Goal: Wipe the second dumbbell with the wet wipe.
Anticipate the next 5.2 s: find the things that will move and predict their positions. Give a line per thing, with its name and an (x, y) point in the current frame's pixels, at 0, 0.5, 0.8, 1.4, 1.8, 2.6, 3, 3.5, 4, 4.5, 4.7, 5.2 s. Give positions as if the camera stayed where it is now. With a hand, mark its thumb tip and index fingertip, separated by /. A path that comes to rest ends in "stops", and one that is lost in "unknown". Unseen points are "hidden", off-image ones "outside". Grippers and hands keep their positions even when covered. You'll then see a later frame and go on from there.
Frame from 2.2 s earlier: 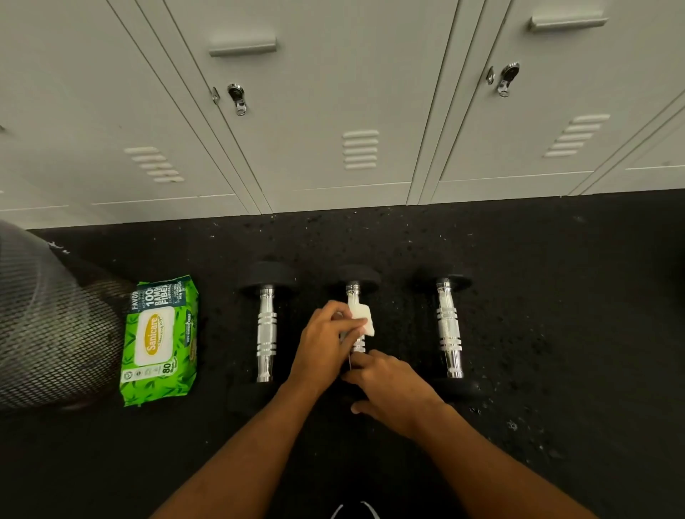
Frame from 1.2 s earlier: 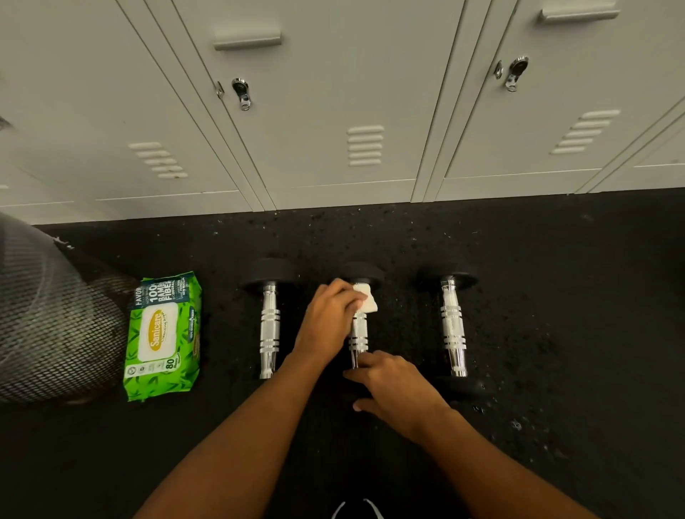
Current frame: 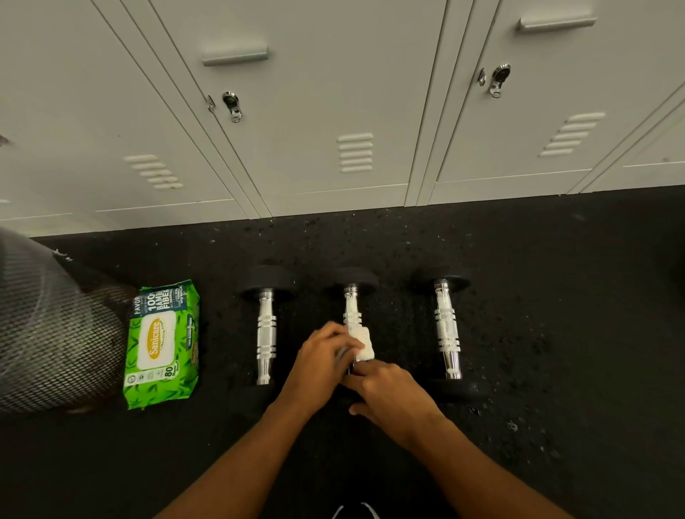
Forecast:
white wet wipe: (362, 342) (359, 320) (354, 301) (350, 332) (348, 334) (349, 349) (347, 299) (350, 342) (350, 305) (350, 306) (351, 305) (361, 320)
left hand: (355, 350)/(363, 345) (353, 324)/(359, 319) (346, 307)/(352, 303) (348, 331)/(342, 328) (342, 334)/(352, 345) (349, 352)/(354, 362) (346, 297)/(349, 307) (350, 345)/(350, 347) (357, 304)/(340, 302) (337, 329)/(343, 310) (331, 340)/(349, 308) (348, 317)/(376, 295)

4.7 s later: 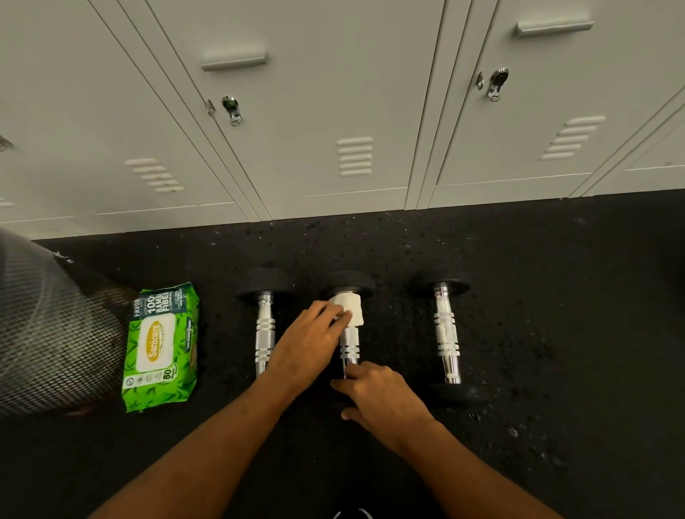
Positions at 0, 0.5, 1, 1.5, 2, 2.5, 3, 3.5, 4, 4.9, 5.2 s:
white wet wipe: (350, 308) (359, 323) (358, 331) (357, 339) (355, 320) (356, 331) (358, 342) (356, 343) (353, 344) (348, 312) (348, 312)
left hand: (329, 343)/(348, 311) (347, 320)/(375, 298) (345, 367)/(372, 350) (340, 366)/(364, 354) (349, 355)/(367, 343) (350, 332)/(367, 323) (339, 372)/(368, 363) (351, 329)/(366, 312) (334, 367)/(363, 350) (342, 307)/(356, 313) (337, 309)/(354, 312)

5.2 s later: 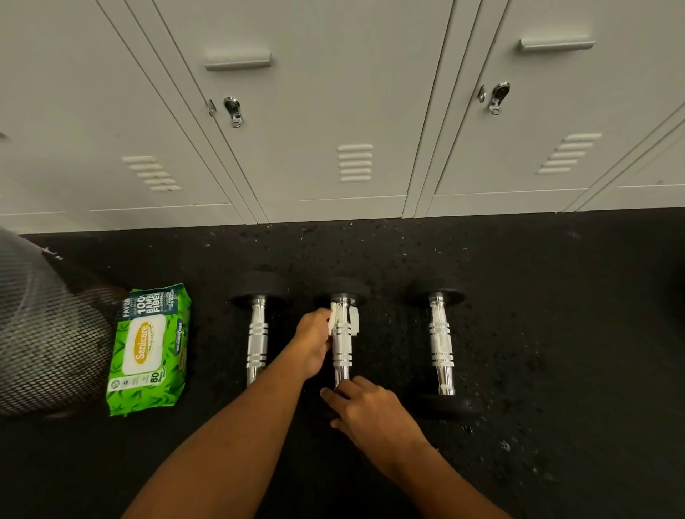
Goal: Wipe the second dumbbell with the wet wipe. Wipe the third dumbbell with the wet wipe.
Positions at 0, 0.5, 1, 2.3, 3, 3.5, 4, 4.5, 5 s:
white wet wipe: (342, 319) (346, 347) (346, 351) (344, 342) (342, 360) (323, 361) (351, 319) (423, 309) (454, 323)
left hand: (331, 315)/(349, 319) (329, 340)/(348, 349) (329, 342)/(351, 355) (327, 336)/(345, 345) (329, 350)/(341, 370) (315, 353)/(322, 353) (348, 318)/(353, 323) (417, 306)/(410, 315) (447, 311)/(446, 312)
right hand: (331, 415)/(316, 378) (335, 415)/(321, 380) (333, 416)/(319, 382) (330, 414)/(317, 381) (332, 415)/(319, 384) (326, 440)/(317, 378) (437, 386)/(436, 329) (482, 384)/(487, 342) (469, 423)/(445, 380)

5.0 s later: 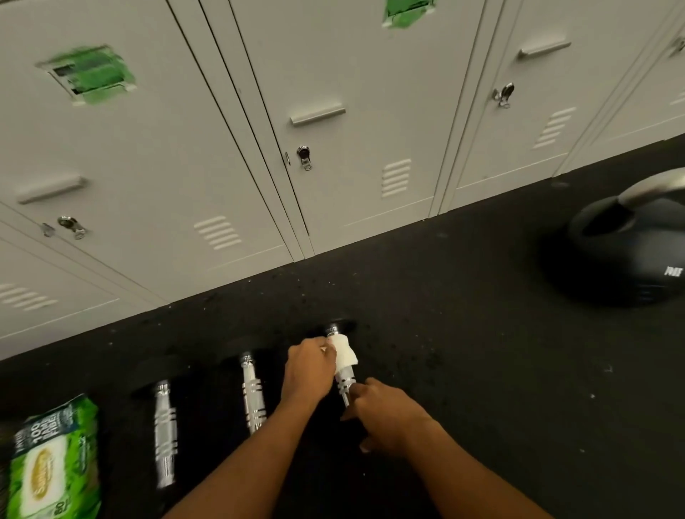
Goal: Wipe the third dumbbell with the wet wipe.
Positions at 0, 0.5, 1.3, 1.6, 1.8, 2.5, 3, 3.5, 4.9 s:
white wet wipe: (341, 351) (343, 347) (349, 369) (345, 357) (352, 387) (350, 377) (345, 360) (351, 385) (336, 377)
left hand: (330, 343)/(335, 342) (339, 342)/(344, 324) (340, 371)/(353, 351) (340, 360)/(347, 340) (347, 407)/(360, 396) (346, 382)/(355, 369) (337, 361)/(347, 349) (347, 397)/(356, 391) (338, 366)/(332, 365)
right hand: (367, 443)/(345, 408) (367, 439)/(341, 410) (360, 439)/(338, 410) (361, 440)/(339, 411) (360, 439)/(335, 412) (360, 440)/(337, 412) (359, 439)/(336, 410) (357, 438)/(333, 411) (351, 442)/(329, 407)

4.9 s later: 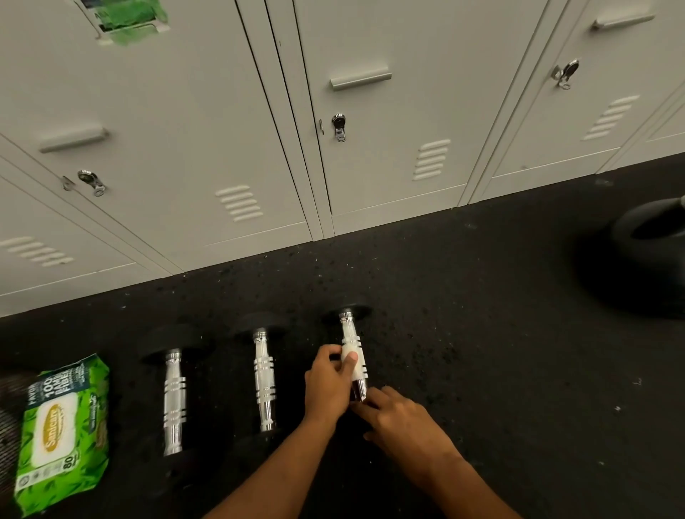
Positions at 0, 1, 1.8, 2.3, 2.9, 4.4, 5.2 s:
white wet wipe: (351, 362) (349, 357) (354, 381) (343, 330) (354, 379) hidden (358, 355)
left hand: (354, 351)/(348, 349) (348, 352)/(353, 369) (352, 377)/(360, 384) (341, 324)/(342, 324) (353, 366)/(357, 375) (357, 366)/(366, 345) (349, 397)/(369, 384)

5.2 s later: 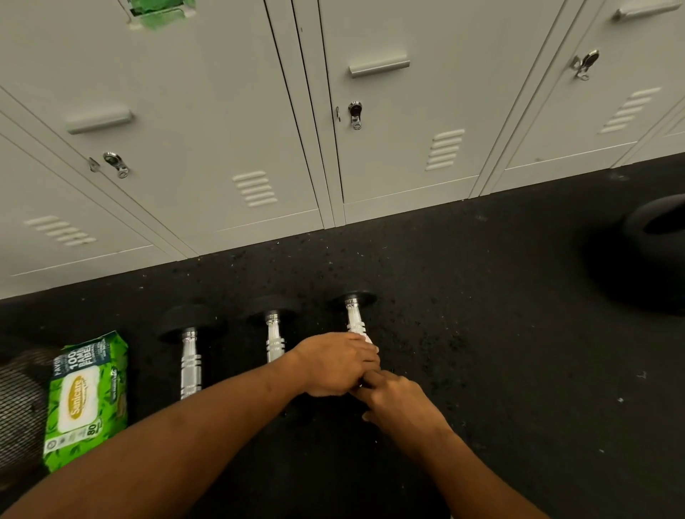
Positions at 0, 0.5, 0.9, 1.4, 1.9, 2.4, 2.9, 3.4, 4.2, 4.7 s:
white wet wipe: (367, 339) hidden hidden hidden hidden hidden (370, 351) (359, 318) (364, 336) (360, 316)
left hand: (357, 379)/(377, 367) (365, 332)/(371, 313) (360, 374)/(380, 370) (362, 329)/(367, 315) (356, 372)/(376, 369) (362, 340)/(371, 330) (367, 357)/(376, 357) (354, 325)/(359, 325) (344, 339)/(361, 344) (342, 319)/(357, 321)

